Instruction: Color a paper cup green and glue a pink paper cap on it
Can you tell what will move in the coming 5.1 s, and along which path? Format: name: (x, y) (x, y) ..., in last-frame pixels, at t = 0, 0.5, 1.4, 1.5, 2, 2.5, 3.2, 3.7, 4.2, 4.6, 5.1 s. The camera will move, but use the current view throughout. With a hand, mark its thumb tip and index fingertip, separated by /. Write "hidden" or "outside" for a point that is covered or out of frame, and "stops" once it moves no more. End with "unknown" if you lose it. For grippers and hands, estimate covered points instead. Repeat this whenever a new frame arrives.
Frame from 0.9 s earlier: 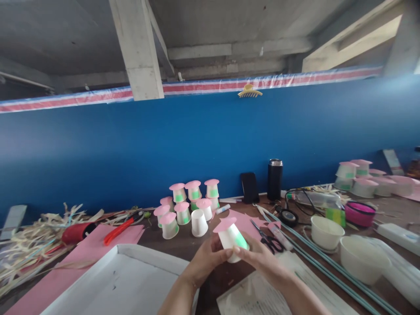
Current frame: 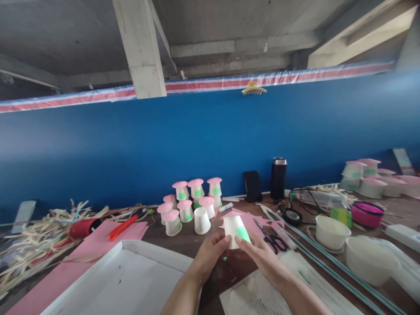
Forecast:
white and green paper cup with pink cap: (236, 230) (236, 231) (240, 234) (239, 234) (236, 235) (236, 240) (236, 241) (239, 242) (237, 232) (240, 233) (241, 233)
left hand: (231, 235)/(237, 236) (219, 235)/(219, 215) (226, 247)/(236, 222) (226, 247)/(232, 220) (219, 237)/(221, 216) (225, 238)/(230, 220) (227, 239)/(231, 220) (235, 241)/(241, 225) (220, 238)/(216, 215) (229, 243)/(230, 220) (234, 245)/(235, 221)
right hand: (237, 236)/(229, 233) (235, 244)/(238, 223) (238, 243)/(240, 224) (237, 243)/(240, 223) (236, 249)/(237, 226) (240, 254)/(233, 229) (240, 254)/(233, 230) (236, 251)/(234, 230) (233, 246)/(236, 226) (231, 245)/(234, 224) (232, 244)/(235, 222)

